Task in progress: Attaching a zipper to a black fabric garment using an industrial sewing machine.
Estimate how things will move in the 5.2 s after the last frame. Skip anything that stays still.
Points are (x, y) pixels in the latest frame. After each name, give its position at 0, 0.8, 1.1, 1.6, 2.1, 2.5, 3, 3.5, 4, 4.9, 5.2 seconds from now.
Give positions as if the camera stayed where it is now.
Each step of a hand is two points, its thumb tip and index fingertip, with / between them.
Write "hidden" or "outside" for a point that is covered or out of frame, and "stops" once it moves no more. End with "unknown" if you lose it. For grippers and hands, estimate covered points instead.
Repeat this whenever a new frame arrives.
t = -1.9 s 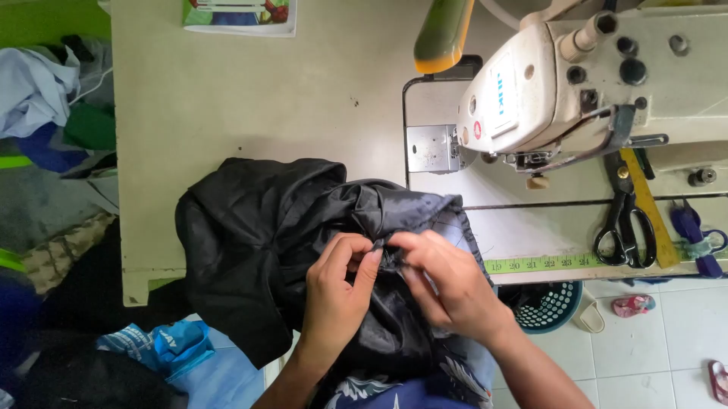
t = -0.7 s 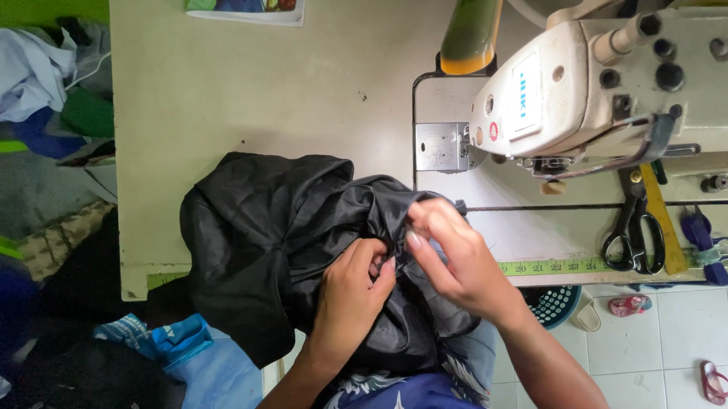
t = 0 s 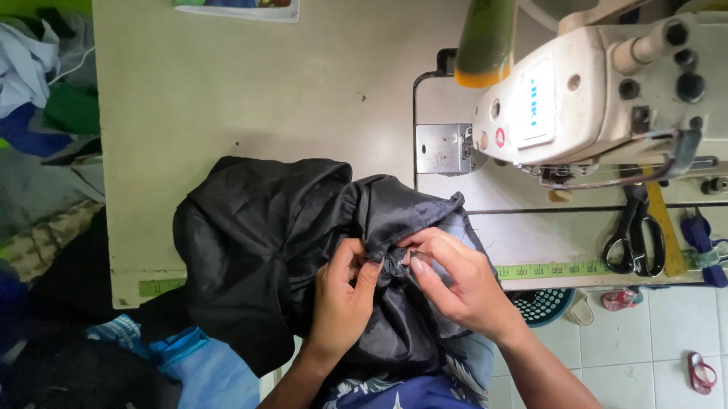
black garment with quilted lining: (321, 250) (319, 246) (317, 244) (317, 242) (318, 242) (320, 242) (320, 243) (320, 245) (320, 250) (337, 261) (336, 265)
small metal razor blade: hidden (413, 254) (404, 258) (400, 265) (398, 260) (396, 264) (416, 243) (531, 190) (535, 197) stops
left hand: (377, 257)/(376, 257) (381, 264)/(373, 257) (382, 261)/(374, 253) (382, 262)/(373, 257) (378, 261)/(365, 253) (378, 260)/(366, 253) (368, 259)/(368, 247) (368, 264)/(369, 248) (364, 261)/(352, 250) (349, 272)/(369, 246) (371, 266)/(369, 264)
right hand: (414, 263)/(408, 265) (408, 255)/(399, 251) (398, 262)/(402, 267) (394, 267)/(394, 272) (391, 261)/(398, 269) (391, 262)/(391, 267) (413, 246)/(417, 258) (520, 217)/(520, 205) (430, 238)/(437, 236) (527, 208)/(555, 204) (524, 209)/(553, 205)

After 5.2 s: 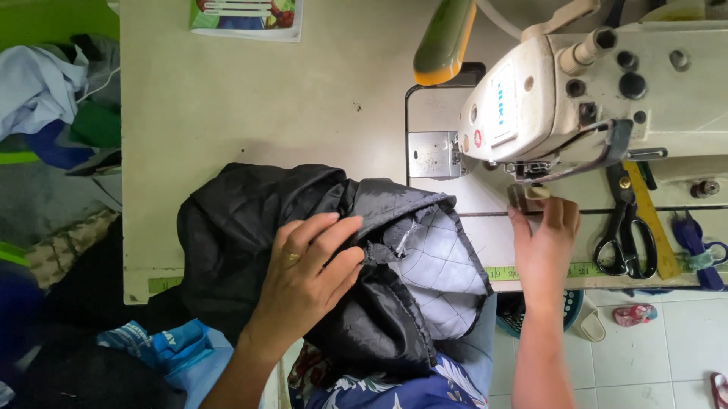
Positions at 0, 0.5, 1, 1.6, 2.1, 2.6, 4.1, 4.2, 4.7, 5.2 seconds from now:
small metal razor blade: (516, 197) (522, 211) (393, 260) (407, 238) (408, 256) (399, 278) (395, 280) (395, 277) (418, 277) (421, 284)
left hand: (360, 257)/(358, 255) (364, 250)/(358, 248) (360, 231)/(356, 249) (362, 234)/(355, 254) (362, 254)/(375, 267) (370, 270)/(375, 283) (373, 271)/(378, 285) (373, 268)/(378, 282) (366, 269)/(376, 285) (369, 269)/(383, 271)
right hand: (513, 212)/(540, 207) (523, 224)/(527, 221) (391, 272)/(387, 280) (405, 250)/(409, 256) (405, 263)/(392, 252) (405, 290)/(407, 287) (405, 294)/(402, 293) (405, 290)/(404, 295) (417, 285)/(424, 290) (426, 292)/(428, 301)

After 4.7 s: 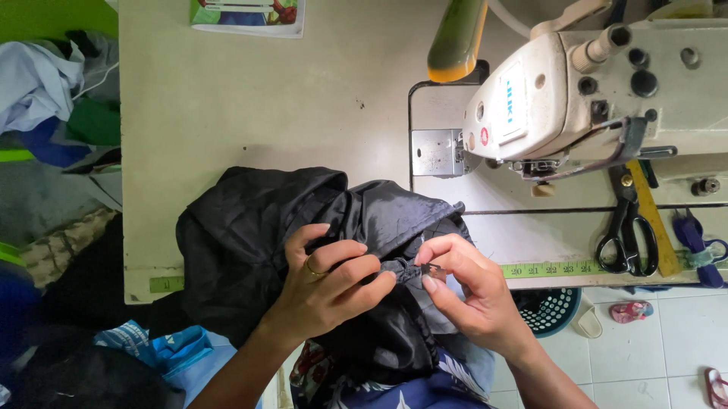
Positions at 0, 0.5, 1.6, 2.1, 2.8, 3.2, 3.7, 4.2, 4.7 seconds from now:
black garment with quilted lining: (328, 254) (327, 252) (329, 248) (330, 247) (328, 248) (331, 250) (353, 223) (366, 217) (372, 210)
small metal razor blade: (431, 272) (435, 278) (425, 259) (428, 272) (427, 267) (440, 241) (443, 211) hidden hidden
left hand: (375, 264)/(386, 281) (379, 264)/(393, 266) (372, 268)/(383, 279) (380, 280)/(386, 286) (355, 289)/(357, 297) (392, 243)/(401, 237) (405, 199)/(407, 201) (428, 201)/(432, 201) (430, 191)/(438, 185)
right hand: (427, 280)/(434, 285) (437, 287)/(439, 296) (421, 263)/(423, 265) (424, 283)/(440, 296) (418, 275)/(422, 278) (433, 246)/(439, 255) (440, 211)/(439, 213) (470, 188)/(474, 194) (472, 189)/(472, 190)

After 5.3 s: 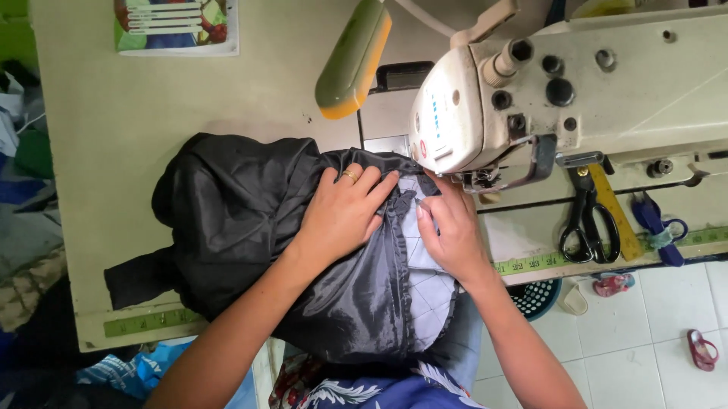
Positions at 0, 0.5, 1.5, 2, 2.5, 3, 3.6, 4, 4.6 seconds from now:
black garment with quilted lining: (313, 241) (324, 226) (330, 227) (328, 226) (321, 216) stops
small metal razor blade: hidden hidden hidden hidden (475, 215) (457, 214) (434, 213) (419, 212) (440, 196)
left hand: (377, 212)/(395, 177) (397, 185)/(407, 143) (397, 219)/(398, 219) (401, 205)/(397, 206) (400, 193)/(395, 197) (403, 222)/(404, 230) (410, 236)/(409, 246) (400, 259)/(405, 265) (430, 238)/(434, 214)
right hand: (418, 208)/(424, 206) (435, 192)/(439, 189) (432, 206)/(429, 201) (423, 205)/(428, 205) (450, 199)/(449, 197) (422, 195)/(428, 187) (427, 208)/(430, 211) (427, 213)/(433, 216) (443, 207)/(441, 205)

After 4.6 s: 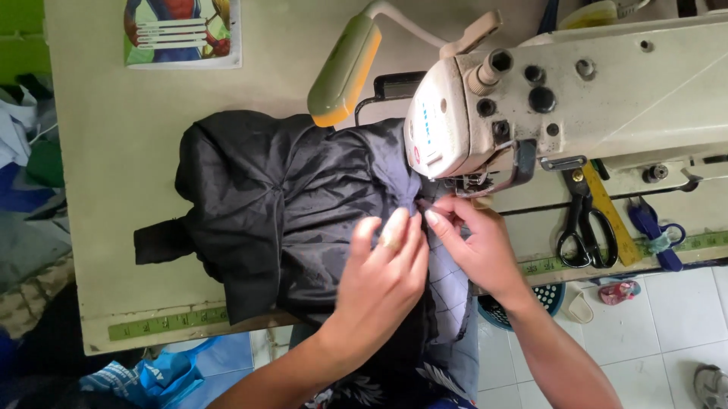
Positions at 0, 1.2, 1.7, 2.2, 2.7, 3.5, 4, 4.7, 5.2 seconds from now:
black garment with quilted lining: (318, 227) (316, 239) (316, 238) (316, 239) (319, 242) (320, 248) stops
small metal razor blade: (430, 207) (406, 262) (405, 261) (408, 267) (417, 266) (408, 286) (404, 296) (419, 305) (420, 306)
left hand: (419, 248)/(423, 225) (382, 294)/(385, 284) (389, 294)/(391, 289) (386, 309)/(380, 295) (362, 312)/(360, 302) (386, 315)/(391, 309) (382, 319)/(387, 317) (394, 330)/(399, 331) (384, 340)/(381, 346)
right hand: (433, 218)/(432, 216) (411, 268)/(416, 268) (408, 267)/(405, 268) (412, 274)/(414, 279) (418, 273)/(422, 280) (413, 294)/(404, 290) (413, 304)/(413, 306) (424, 313)/(416, 310) (425, 314)/(427, 321)

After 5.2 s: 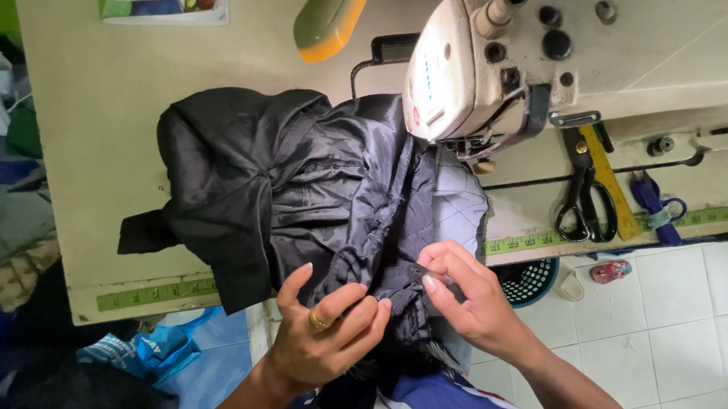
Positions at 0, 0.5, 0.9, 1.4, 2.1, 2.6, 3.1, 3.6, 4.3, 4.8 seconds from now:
black garment with quilted lining: (321, 211) (322, 210) (325, 211) (324, 213) (325, 219) (328, 223) stops
small metal razor blade: (423, 273) (415, 275) (425, 276) (420, 290) (423, 300) (429, 294) (427, 309) (419, 323) (439, 315) (426, 327)
left hand: (386, 305)/(383, 311) (387, 301)/(387, 308) (383, 298)/(393, 287) (394, 319)/(395, 324) (370, 324)/(370, 332) (406, 326)/(402, 298) (402, 345)/(397, 334) (386, 342)/(388, 347) (359, 333)/(368, 318) (383, 333)/(387, 341)
right hand: (428, 280)/(430, 287) (425, 286)/(426, 287) (431, 283)/(432, 290) (428, 298)/(424, 302) (427, 307)/(430, 311) (434, 303)/(435, 309) (435, 321)/(420, 312) (425, 335)/(421, 326) (437, 321)/(443, 329) (437, 340)/(436, 340)

